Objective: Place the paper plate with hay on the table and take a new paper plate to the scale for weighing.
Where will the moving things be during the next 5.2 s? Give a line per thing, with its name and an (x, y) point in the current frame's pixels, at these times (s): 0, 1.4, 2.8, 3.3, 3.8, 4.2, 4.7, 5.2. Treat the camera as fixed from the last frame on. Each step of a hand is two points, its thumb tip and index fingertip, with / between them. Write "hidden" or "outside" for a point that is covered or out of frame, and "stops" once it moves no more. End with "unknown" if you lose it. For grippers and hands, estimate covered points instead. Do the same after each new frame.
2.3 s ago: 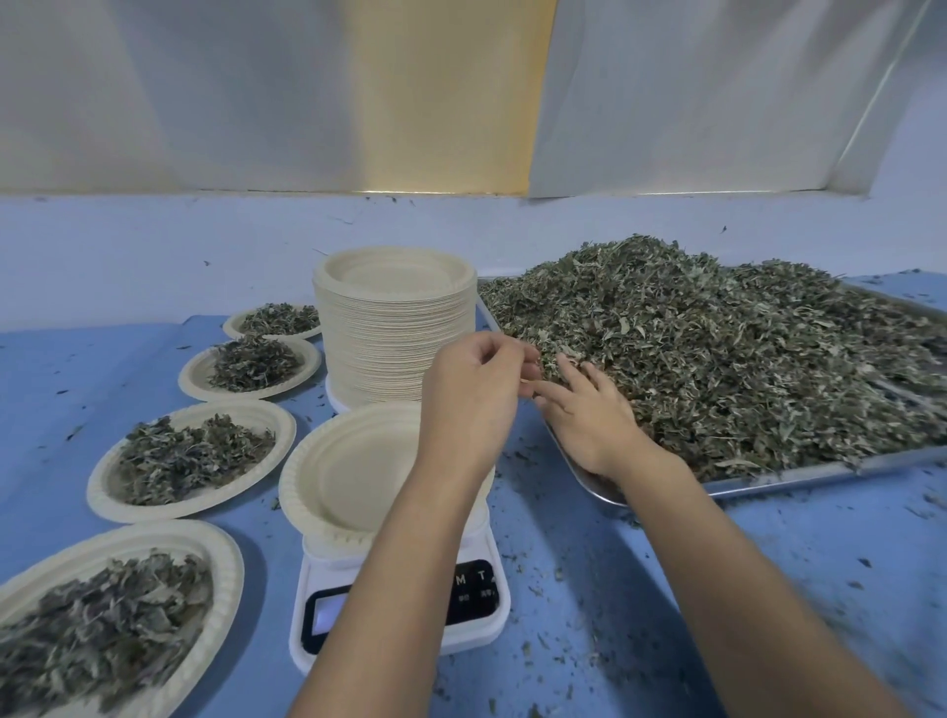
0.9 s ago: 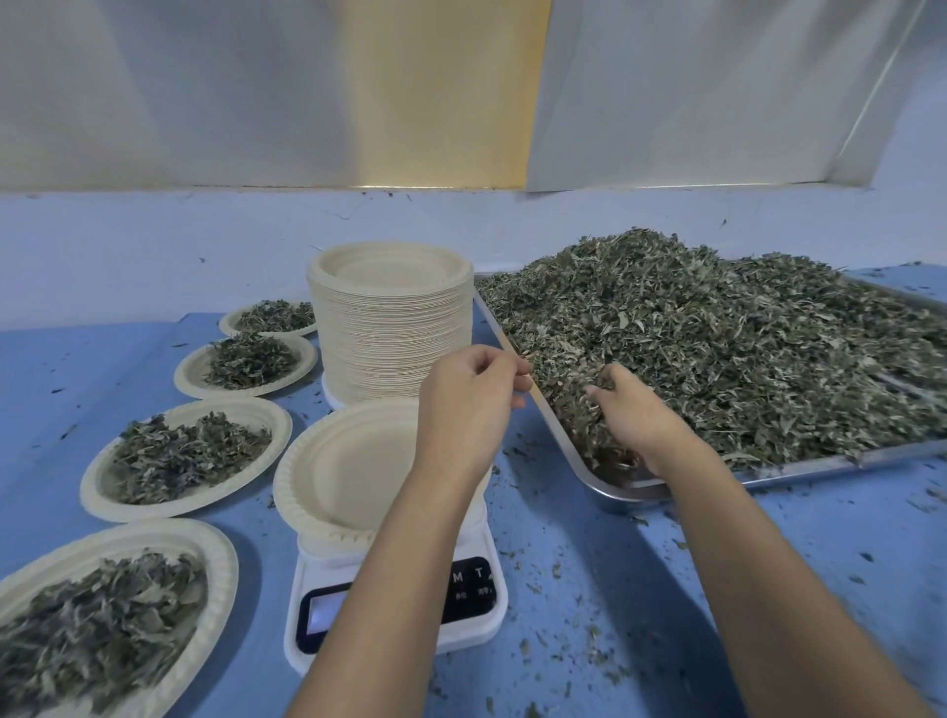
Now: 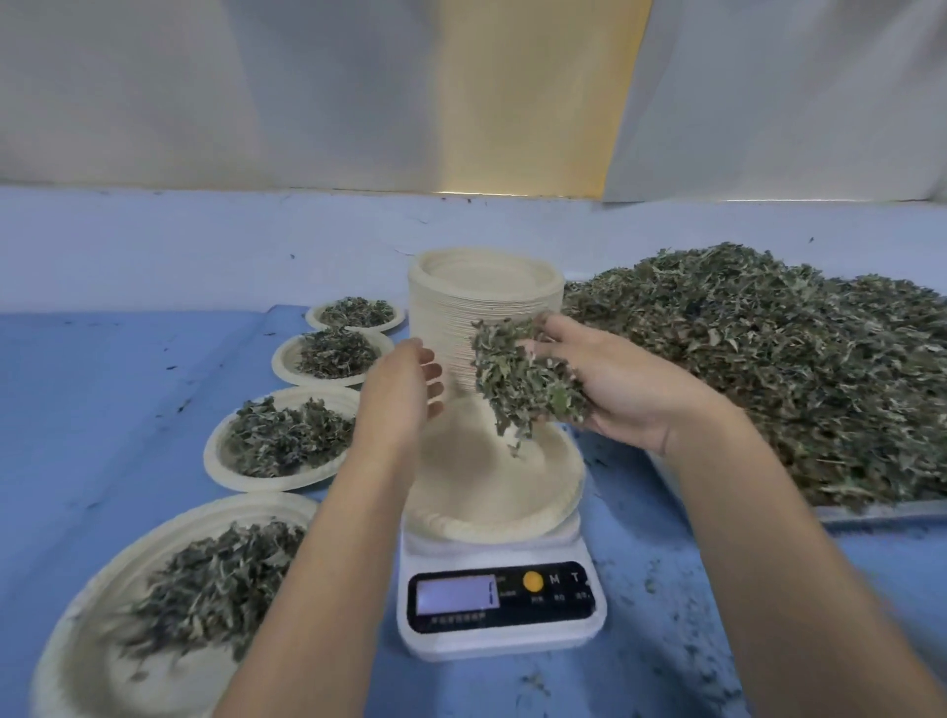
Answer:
handful of dried hay leaves: (525, 378) (478, 470) stops
small clump of dried leaves: hidden hidden hidden (405, 392) (404, 398) (452, 393) (445, 392) (425, 380)
left hand: (415, 344)/(442, 358) (427, 333)/(470, 337) (478, 358)/(504, 326) (412, 369)/(422, 354) (401, 369)/(418, 353) (432, 358)/(467, 352) (445, 346)/(472, 337) (418, 346)/(441, 338)
right hand: (515, 342)/(500, 319) (492, 324)/(460, 322) (449, 346)/(428, 310) (454, 406)/(465, 396) (471, 407)/(472, 394) (459, 342)/(464, 317) (440, 365)/(424, 364) (442, 356)/(411, 340)

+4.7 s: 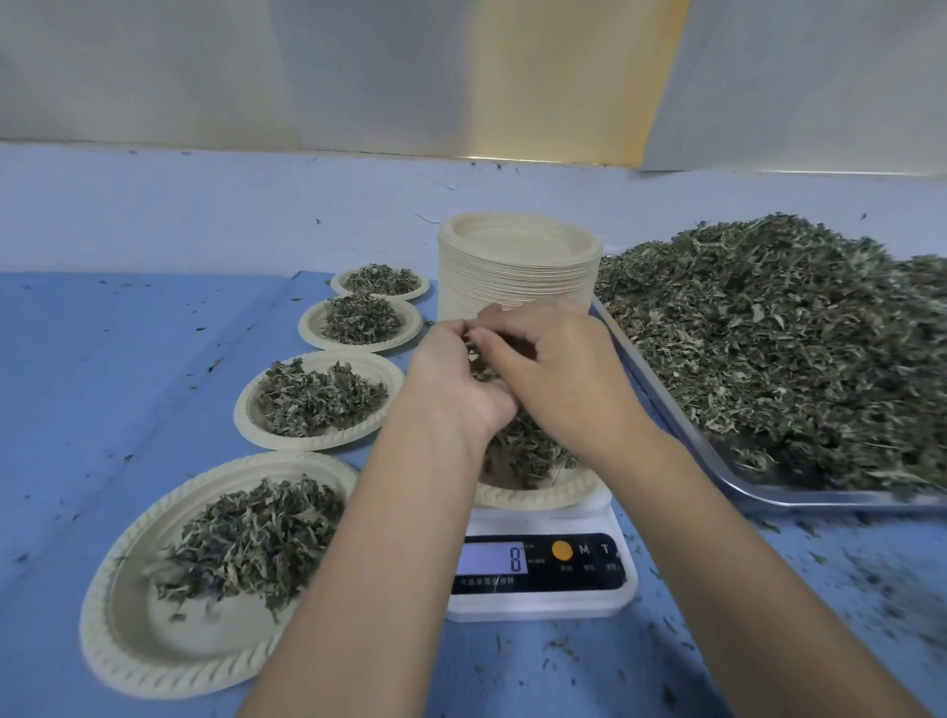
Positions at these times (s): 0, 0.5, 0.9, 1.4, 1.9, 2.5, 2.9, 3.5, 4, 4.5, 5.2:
small clump of dried leaves: (479, 357) (459, 345) (423, 347) (430, 350) (432, 355) (488, 363) (491, 368) (586, 337) (749, 375) hidden hidden
left hand: (481, 310)/(510, 301) (451, 310)/(477, 301) (412, 317)/(431, 304) (420, 321)/(442, 308) (421, 328)/(447, 313) (478, 320)/(524, 312) (490, 331)/(517, 320) (589, 318)/(608, 307) (735, 315)/(765, 342) (709, 318)/(732, 325) (448, 304)/(478, 304)
right hand: (476, 328)/(459, 328) (479, 319)/(447, 301) (480, 379)/(489, 372) (482, 418)/(482, 402) (511, 330)/(512, 321) (484, 337)/(482, 324) (485, 348)/(479, 338) (615, 283)/(589, 265) (815, 323)/(766, 300) (748, 353)/(732, 316) (601, 315)/(563, 298)

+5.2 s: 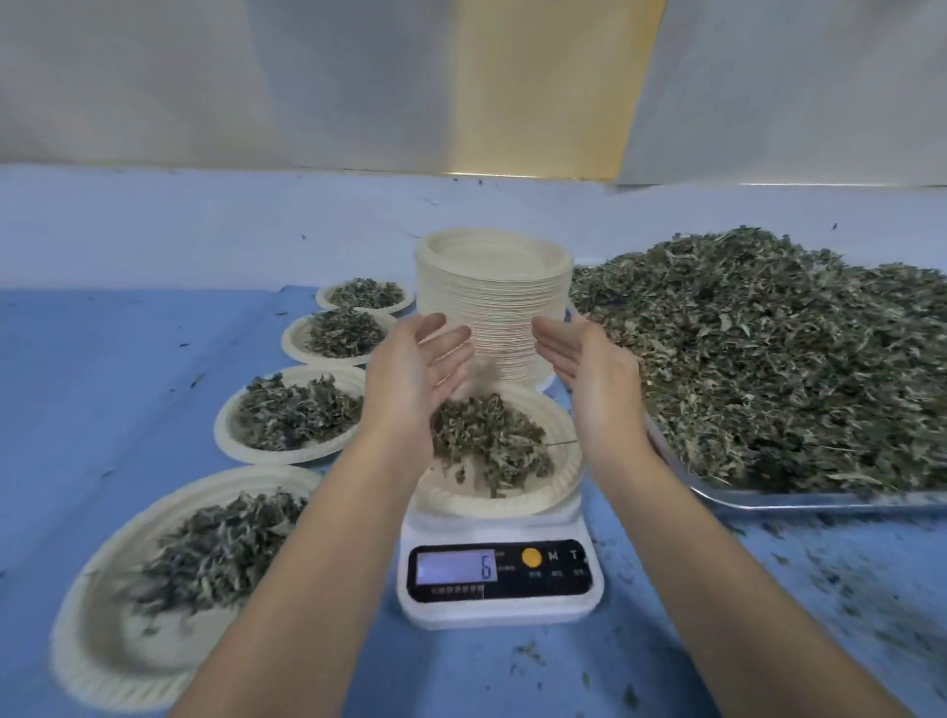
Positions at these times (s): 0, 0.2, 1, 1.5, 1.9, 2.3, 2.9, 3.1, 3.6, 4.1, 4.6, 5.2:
beige paper plate: (487, 446) (487, 446) (475, 430) (289, 346) (232, 319) (232, 297) (254, 301) (255, 300) (259, 296) (267, 294) stops
handful of dried hay leaves: (490, 437) (490, 437) (470, 419) (290, 343) (233, 318) (234, 298) (255, 301) (257, 298) (263, 294) stops
left hand: (421, 319)/(451, 317) (377, 334)/(402, 327) (397, 392)/(394, 371) (206, 338)/(201, 311) (165, 313)/(166, 311) (194, 315)/(194, 323) (244, 315)/(244, 318) (236, 323)/(242, 322) (240, 302)/(248, 296) (235, 298)/(250, 305) (242, 292)/(267, 299) (357, 267)/(381, 262)
right hand: (569, 327)/(534, 311) (582, 344)/(550, 337) (558, 348)/(526, 332) (390, 337)/(384, 341) (294, 332)/(294, 332) (303, 295)/(305, 298) (330, 284)/(320, 281) (316, 286)/(306, 280) (295, 284)/(283, 276) (276, 289)/(261, 283) (278, 287)/(262, 277) (379, 259)/(361, 261)

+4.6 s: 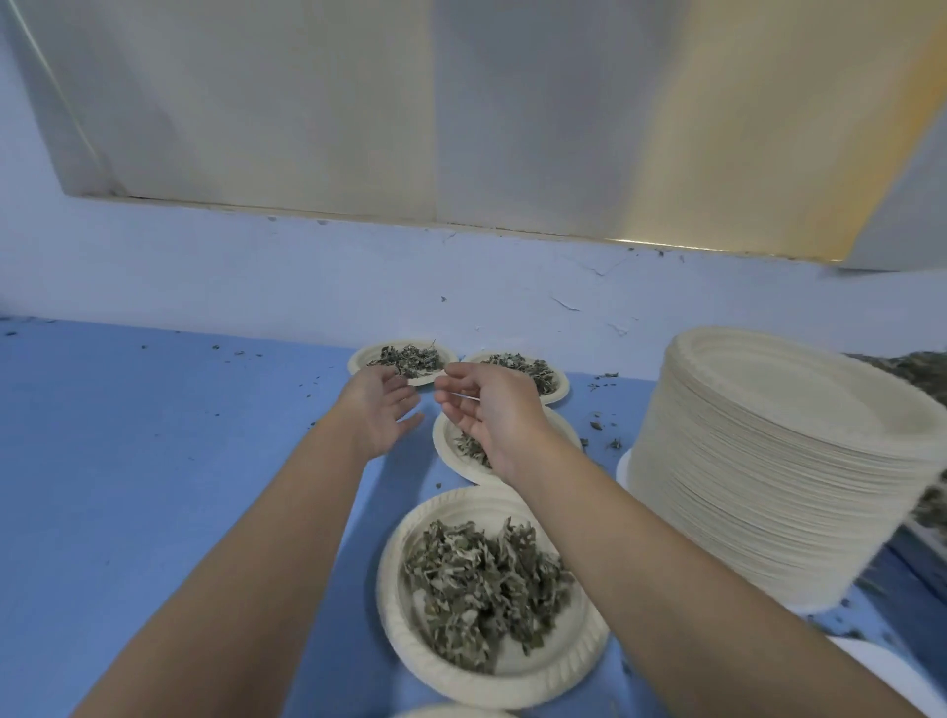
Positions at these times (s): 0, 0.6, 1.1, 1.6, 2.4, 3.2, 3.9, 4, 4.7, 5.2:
beige paper plate: (806, 391) (806, 391) (792, 382) (804, 383) (869, 409) outside outside outside outside outside
left hand: (395, 373)/(416, 380) (647, 409)/(693, 407) (719, 464)/(775, 451) (783, 496)/(852, 486) (724, 447)/(754, 491) (698, 597)/(669, 653) (708, 658)/outside (703, 644)/(691, 714) outside outside
right hand: (457, 384)/(444, 373) (692, 404)/(654, 400) (865, 426)/(807, 391) (854, 426)/(802, 396) (917, 567)/(908, 480) outside outside outside outside outside

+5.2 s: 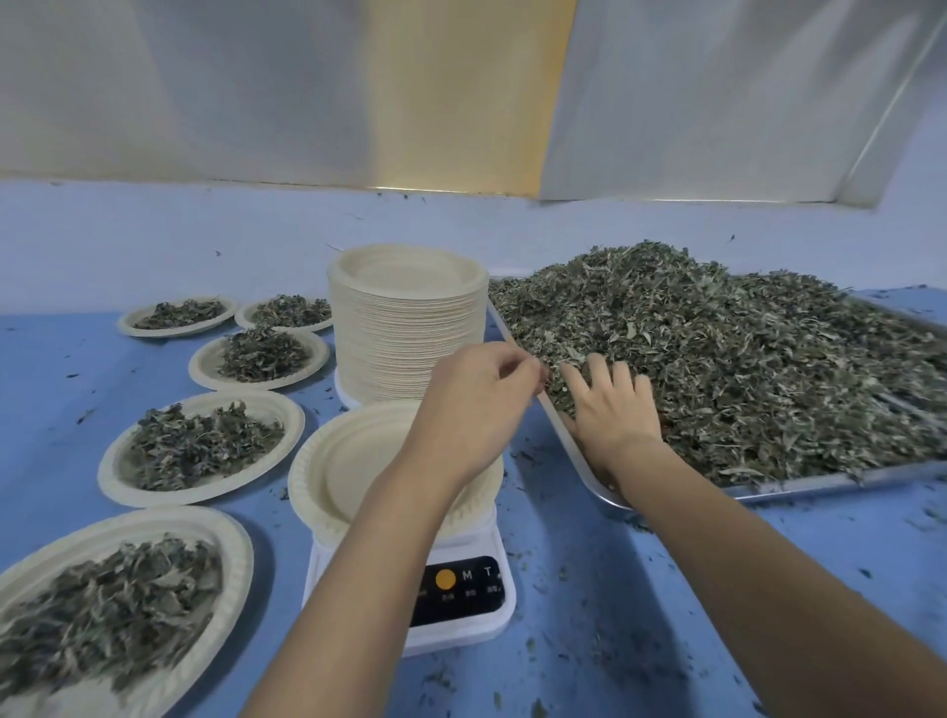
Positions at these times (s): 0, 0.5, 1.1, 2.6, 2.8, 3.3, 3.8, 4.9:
handful of dried hay leaves: hidden hidden hidden (580, 390) (605, 372) (595, 342) (415, 347) (370, 454)
left hand: (529, 358)/(552, 382) (532, 371)/(536, 398) (526, 372)/(531, 399) (527, 365)/(538, 371) (554, 359)/(564, 370) (537, 344)/(567, 354) (340, 361)/(370, 365) (283, 360)/(290, 361)
right hand: (558, 402)/(564, 355) (558, 390)/(558, 368) (560, 408)/(564, 401) (591, 376)/(581, 374) (616, 352)/(612, 346) (613, 326)/(607, 312) (445, 316)/(433, 302) (383, 377)/(359, 368)

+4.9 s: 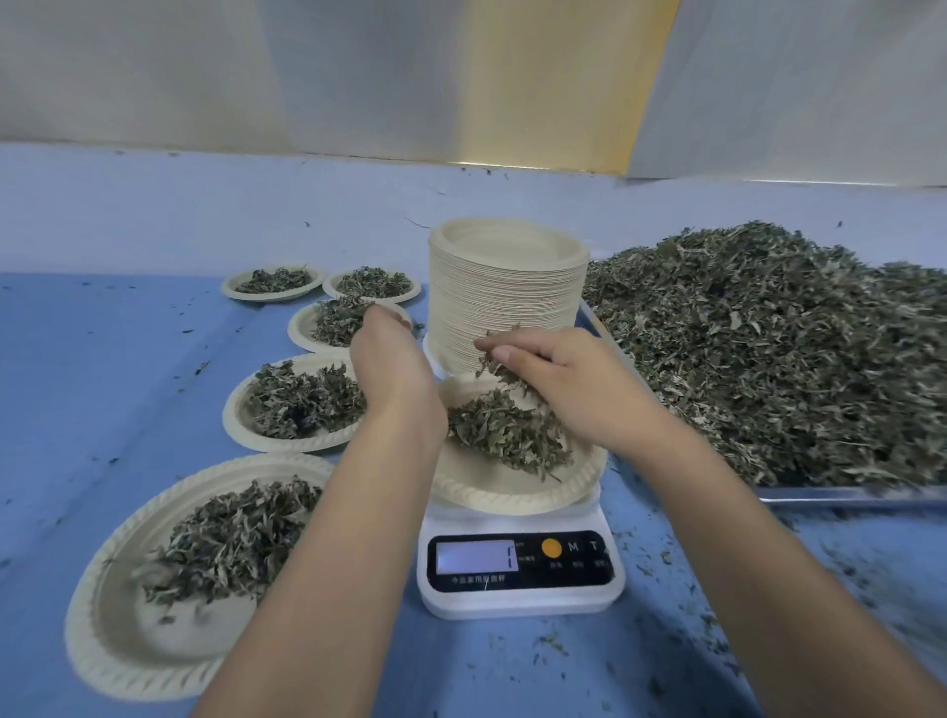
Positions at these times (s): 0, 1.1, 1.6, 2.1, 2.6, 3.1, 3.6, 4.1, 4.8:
handful of dried hay leaves: (507, 415) (518, 432) stops
left hand: (397, 323)/(408, 323) (482, 295)/(508, 305) (470, 316)/(504, 306) (472, 359)/(481, 314) (423, 358)/(421, 312) (451, 351)/(460, 313) (460, 328)/(494, 318) (436, 327)/(453, 319) (434, 339)/(422, 338)
right hand: (495, 346)/(469, 335) (517, 313)/(481, 313) (497, 320)/(464, 311) (522, 307)/(491, 301) (499, 348)/(473, 355) (519, 313)/(474, 303) (487, 342)/(451, 350) (528, 314)/(494, 316) (524, 319)/(499, 346)

